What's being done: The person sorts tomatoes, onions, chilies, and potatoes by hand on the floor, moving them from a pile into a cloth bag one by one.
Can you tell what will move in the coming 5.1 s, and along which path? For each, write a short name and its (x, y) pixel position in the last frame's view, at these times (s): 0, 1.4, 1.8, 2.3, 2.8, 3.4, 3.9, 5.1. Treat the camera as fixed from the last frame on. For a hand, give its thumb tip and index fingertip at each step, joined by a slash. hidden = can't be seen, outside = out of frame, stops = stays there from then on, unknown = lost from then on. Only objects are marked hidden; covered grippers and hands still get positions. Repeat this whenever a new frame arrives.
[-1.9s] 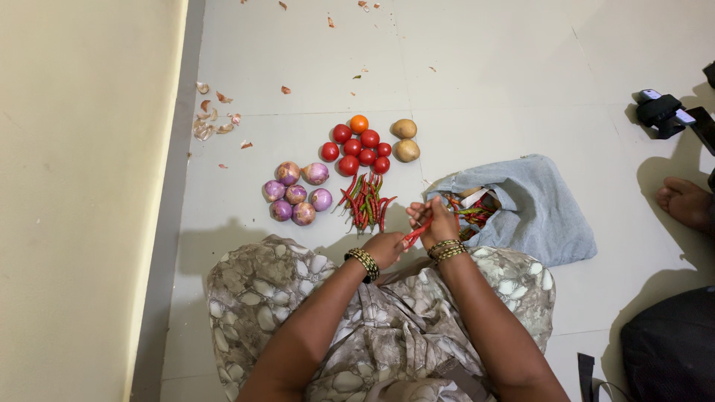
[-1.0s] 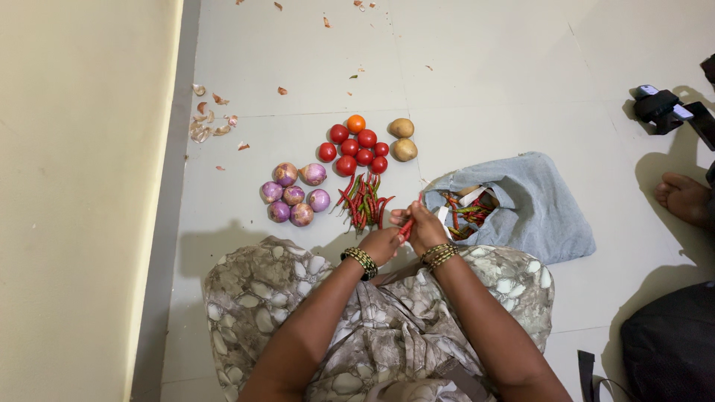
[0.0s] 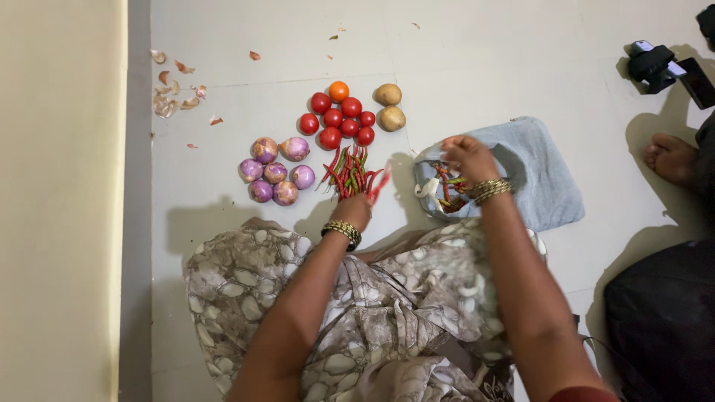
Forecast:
small bunch of orange-red and green chilies: hidden hidden hidden (420, 187) (391, 194) (380, 186) (383, 184) (392, 195)
left hand: (369, 202)/(366, 208) (364, 196)/(358, 189) (366, 197)/(360, 191) (386, 196)/(385, 196) (382, 195)/(381, 204) (378, 194)/(384, 198) (380, 196)/(386, 202) (387, 208)/(386, 219)
right hand: (446, 145)/(444, 145) (486, 166)/(486, 163) (508, 185)/(522, 185) (423, 176)/(414, 176) (401, 185)/(398, 183) (384, 199)/(387, 192) (387, 195)/(386, 193) (396, 179)/(389, 189)

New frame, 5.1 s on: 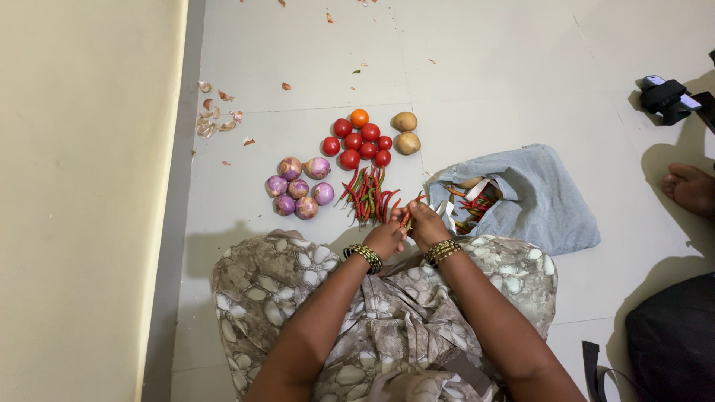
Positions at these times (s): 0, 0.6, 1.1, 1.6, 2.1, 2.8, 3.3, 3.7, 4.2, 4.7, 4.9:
small bunch of orange-red and green chilies: (408, 217) (400, 203) (410, 225) (396, 198) (407, 213) (407, 217) (390, 213) (396, 214) stops
left hand: (403, 229)/(401, 241) (396, 223)/(400, 229) (407, 235)/(403, 246) (394, 219)/(396, 229) (403, 230)/(403, 239) (401, 233)/(401, 242) (384, 225)/(380, 230) (375, 216)/(371, 222) (380, 216)/(377, 218) stops
right hand: (413, 201)/(405, 211) (393, 216)/(384, 221) (418, 196)/(411, 206) (397, 212)/(396, 222) (417, 201)/(407, 206) (405, 208)/(398, 217) (450, 189)/(449, 191) (489, 209)/(483, 208) (476, 210)/(473, 204) (472, 212)/(470, 207) (477, 207)/(479, 205)

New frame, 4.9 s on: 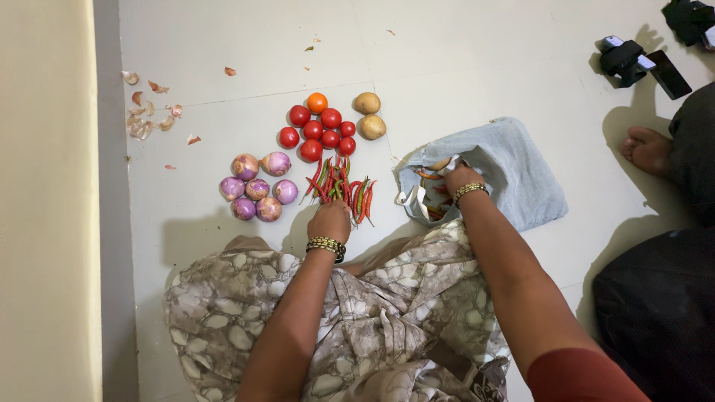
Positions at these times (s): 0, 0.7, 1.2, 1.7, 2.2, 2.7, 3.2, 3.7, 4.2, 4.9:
long curved red chili: hidden (456, 158) (421, 190) (377, 184) (386, 189) (450, 131) (459, 98) (485, 103) (466, 193) (416, 205)
light blue cloth bag: (487, 175) (487, 175) (487, 175) (487, 175) (487, 181) (505, 183) (505, 178) (503, 173) (492, 181) (493, 175)
left hand: (347, 208)/(345, 210) (347, 204)/(343, 206) (388, 209)/(384, 177) (377, 191)/(380, 190) (395, 204)/(400, 213) (458, 140)/(473, 155) (472, 87)/(492, 88) (501, 99)/(519, 105) (472, 202)/(464, 219) (428, 210)/(435, 222)
right hand: (446, 180)/(448, 177) (466, 165)/(463, 161) (442, 190)/(437, 191) (445, 187)/(433, 174) (445, 219)/(439, 216) (426, 228)/(416, 224) (474, 173)/(471, 165) (521, 184)/(518, 185) (527, 180)/(524, 192) (504, 159)/(497, 161)

